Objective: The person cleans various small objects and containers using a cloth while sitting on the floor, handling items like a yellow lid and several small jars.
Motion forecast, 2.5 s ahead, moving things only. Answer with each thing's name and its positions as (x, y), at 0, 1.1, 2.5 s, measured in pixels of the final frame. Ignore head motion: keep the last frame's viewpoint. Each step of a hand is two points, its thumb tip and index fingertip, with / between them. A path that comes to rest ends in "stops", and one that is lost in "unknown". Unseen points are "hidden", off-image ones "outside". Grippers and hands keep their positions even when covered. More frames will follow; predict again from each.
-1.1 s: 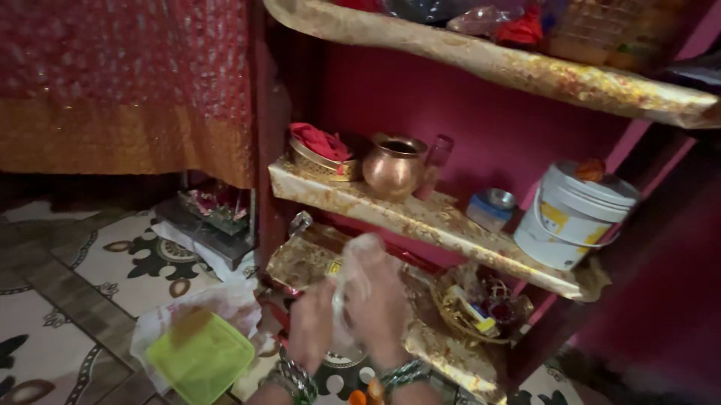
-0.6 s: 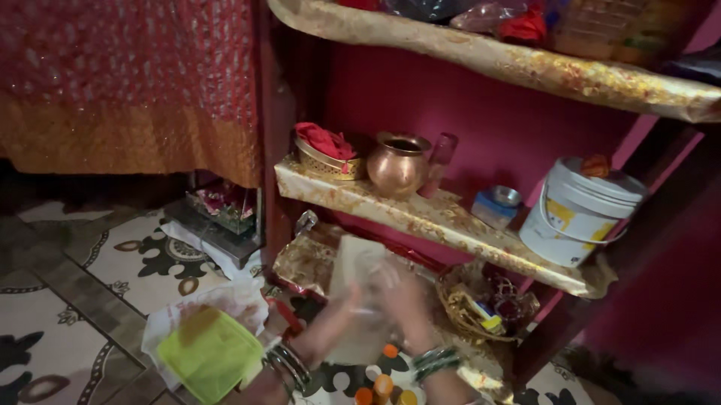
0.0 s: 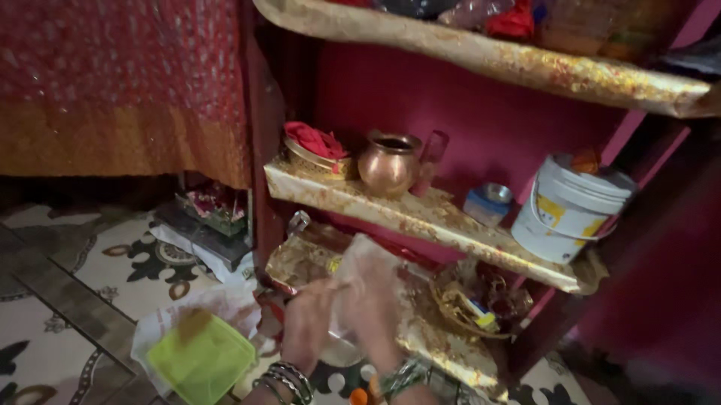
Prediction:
translucent white plastic container: (347, 313) (345, 310) (332, 301)
pale cleaning cloth: (366, 268) (402, 281) (434, 312)
left hand: (332, 280)/(337, 276) (308, 282)/(321, 282) (279, 283)/(270, 286)
right hand: (355, 281)/(356, 253) (379, 278)/(391, 253) (458, 292)/(438, 291)

